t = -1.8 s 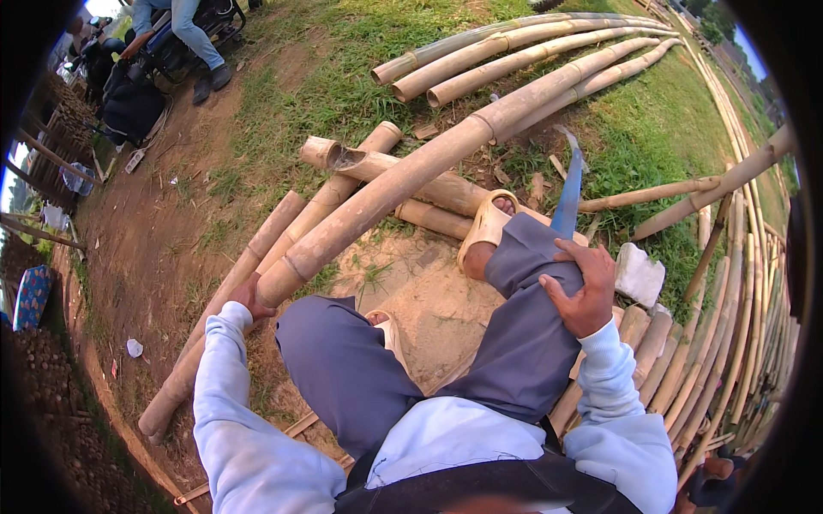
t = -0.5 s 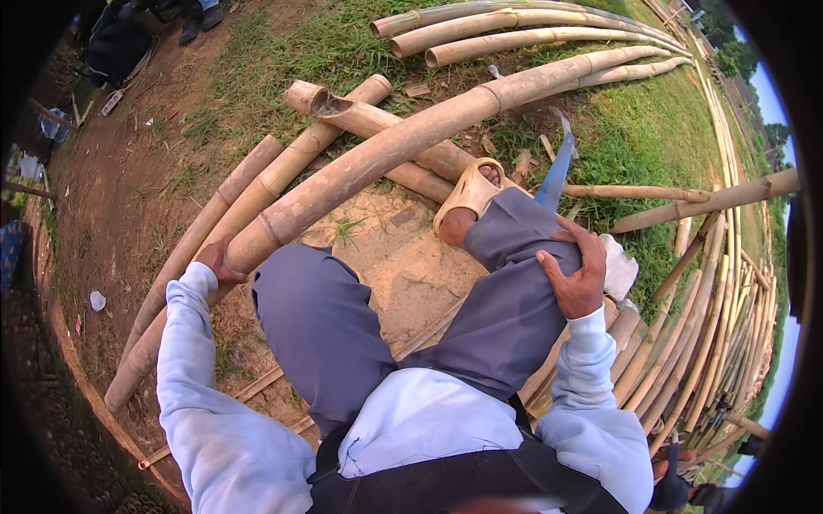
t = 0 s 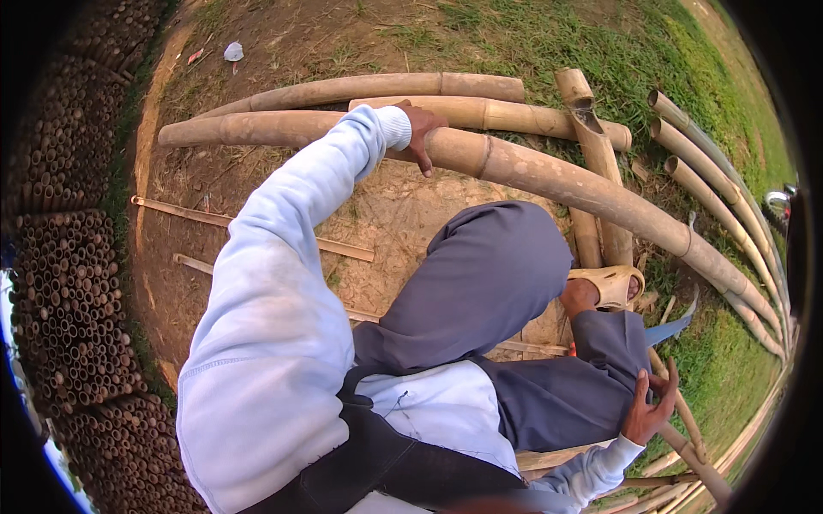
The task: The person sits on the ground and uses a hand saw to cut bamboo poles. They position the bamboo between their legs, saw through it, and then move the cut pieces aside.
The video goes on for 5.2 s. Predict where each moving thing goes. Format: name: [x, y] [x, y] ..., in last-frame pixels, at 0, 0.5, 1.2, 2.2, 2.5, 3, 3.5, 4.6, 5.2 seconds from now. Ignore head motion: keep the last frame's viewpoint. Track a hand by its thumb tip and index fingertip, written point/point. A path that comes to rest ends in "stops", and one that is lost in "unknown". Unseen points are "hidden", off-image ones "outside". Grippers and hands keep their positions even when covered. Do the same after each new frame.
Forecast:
long thick bamboo pole: [547, 176] [565, 185] [571, 184] [548, 177] stops
thin split bamboo strip: [225, 221] [225, 221] [225, 221] [225, 221] [234, 237] [255, 239] [245, 249] [311, 145] [369, 130]
left hand: [421, 175]/[442, 132] [444, 158]/[444, 118] [392, 143]/[381, 139] [338, 232]/[330, 245] [340, 232]/[332, 243] [430, 218]/[435, 218] [381, 223]/[402, 220] [390, 134]/[396, 128] [416, 120]/[419, 117]
right hand: [644, 375]/[671, 358] [641, 363]/[666, 347] [598, 371]/[622, 363] [650, 313]/[658, 301] [654, 311]/[664, 297] [562, 205]/[558, 183] [536, 254]/[536, 232] [663, 233]/[671, 210] [680, 232]/[687, 213]

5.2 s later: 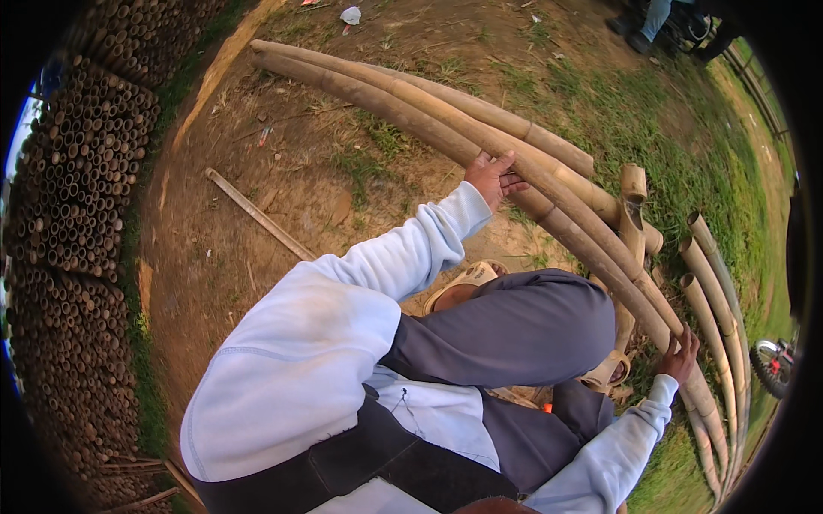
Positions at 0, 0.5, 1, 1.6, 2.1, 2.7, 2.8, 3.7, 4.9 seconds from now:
long thick bamboo pole: [592, 257] [592, 257] [592, 257] [592, 257] [617, 283] [660, 328] [662, 329] [623, 301] [608, 296]
thin split bamboo strip: [489, 139] [536, 157] [608, 224] [667, 304] [654, 312] [679, 319] [682, 317] [543, 202] [520, 205]
left hand: [509, 152]/[510, 151] [487, 132]/[489, 132] [488, 155]/[484, 166] [604, 284]/[621, 237] [609, 284]/[625, 246] [607, 292]/[612, 259] [607, 291]/[611, 261] [484, 201]/[505, 174] [474, 196]/[494, 179]
right hand: [675, 338]/[686, 324] [672, 317]/[684, 305] [631, 292]/[641, 280] [626, 291]/[644, 276] [643, 319]/[634, 326] [640, 292]/[613, 281] [638, 287]/[614, 282] [469, 238]/[475, 216] unknown

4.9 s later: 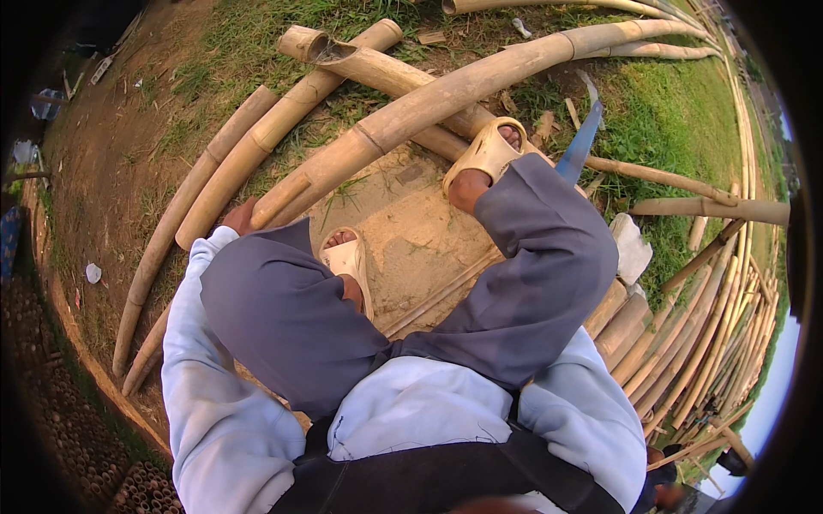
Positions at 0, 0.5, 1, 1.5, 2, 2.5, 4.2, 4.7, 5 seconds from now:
long thick bamboo pole: [424, 107] [413, 113] [412, 109] [405, 116] [399, 120] [391, 125] [382, 129] [386, 119] [387, 117]
thin split bamboo strip: [264, 211] [259, 215] [263, 204] [193, 283] [195, 278] [200, 273] [191, 277] [195, 264] [196, 263]
orange-handled hand saw: hidden hidden hidden [482, 173] [359, 211] [350, 213] [322, 203] [329, 184] [334, 188]
left hand: [263, 230]/[255, 200] [265, 243]/[253, 203] [271, 222]/[264, 193] [281, 223]/[271, 191] [282, 222]/[269, 184] [291, 220]/[276, 183] [283, 207]/[278, 181] [280, 191]/[279, 173] [282, 220]/[271, 177]

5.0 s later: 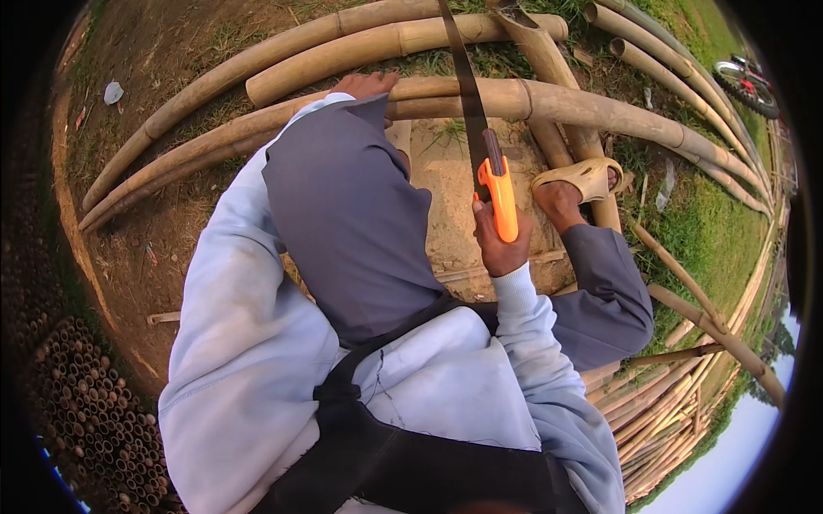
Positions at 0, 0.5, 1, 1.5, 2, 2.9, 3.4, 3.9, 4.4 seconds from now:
thin split bamboo strip: [270, 118] [295, 109] [294, 111] [293, 110] [291, 111] [270, 109] [214, 155] [269, 235] [269, 235]
orange-handled hand saw: [485, 131] [475, 120] [474, 118] [478, 134] [484, 189] [470, 128] [471, 128] [472, 129] [478, 137]
left hand: [382, 124]/[394, 78] [379, 123]/[390, 77] [379, 126]/[388, 78] [378, 125]/[388, 77] [376, 123]/[386, 77] [381, 126]/[386, 79] [328, 116]/[327, 105] [319, 111]/[322, 90] [328, 107]/[330, 83]
right hand: [477, 224]/[479, 229] [465, 202]/[471, 215] [466, 202]/[469, 210] [468, 217]/[472, 219] [478, 263]/[480, 266] [465, 199]/[469, 196] [465, 196]/[469, 195] [463, 199]/[468, 196] [473, 205]/[479, 198]

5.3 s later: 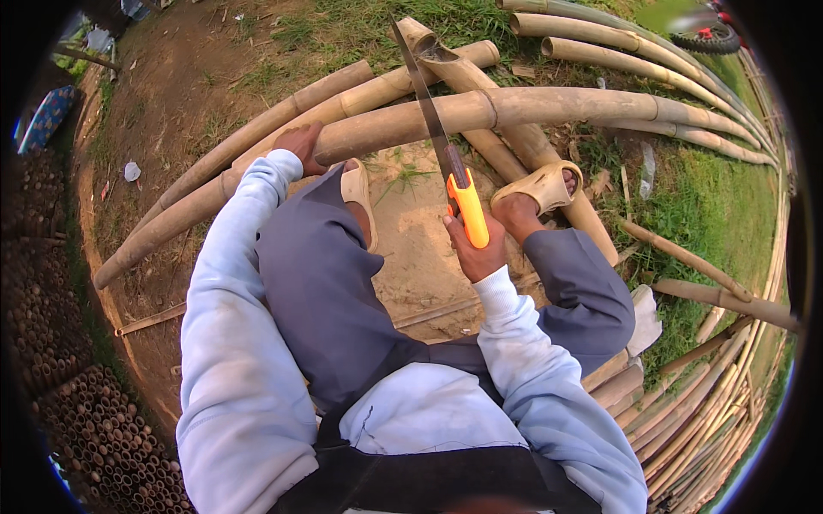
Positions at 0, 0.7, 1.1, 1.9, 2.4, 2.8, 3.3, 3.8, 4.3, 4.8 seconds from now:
long thick bamboo pole: [495, 107] [521, 104] [510, 104] [501, 101] stops
orange-handled hand saw: [444, 148] [452, 148] [450, 141] [464, 203] [466, 206] [454, 137] [444, 134] [464, 203] stops
left hand: [324, 168]/[319, 130] [322, 158]/[319, 119] [323, 164]/[316, 122] [315, 165]/[312, 124] [321, 167]/[316, 126] [320, 172]/[319, 122] [383, 157]/[373, 103] [376, 148]/[366, 117] [375, 144]/[365, 111] [375, 145]/[367, 110]
right hand: [445, 221]/[451, 218] [459, 222]/[468, 217] [462, 215]/[467, 211] [465, 274]/[471, 265] [469, 279]/[472, 263] [459, 204]/[463, 205] [444, 211]/[459, 200] [465, 278]/[469, 263] [471, 289]/[474, 279] [467, 280]/[470, 270]

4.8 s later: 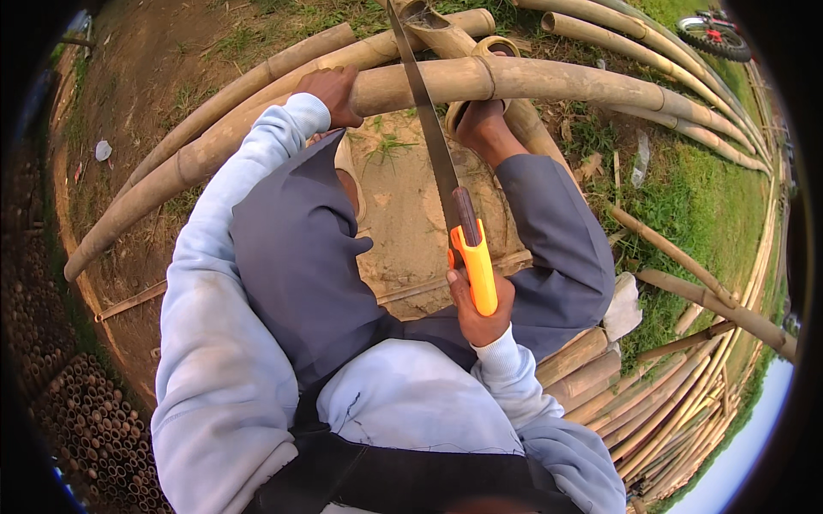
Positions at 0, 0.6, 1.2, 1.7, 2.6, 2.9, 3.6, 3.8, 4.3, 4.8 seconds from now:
orange-handled hand saw: [449, 186] [457, 226] [437, 153] [440, 146] [460, 241] [430, 110] [423, 101] [425, 115] [421, 95] [454, 234]
right hand: [449, 269]/[452, 258] [458, 309]/[461, 287] [441, 238]/[447, 232] [442, 230]/[448, 222] [459, 312]/[462, 293] [431, 198]/[439, 203] [418, 187]/[431, 175] [423, 209]/[432, 209] [420, 177]/[432, 183] [450, 306]/[455, 296]

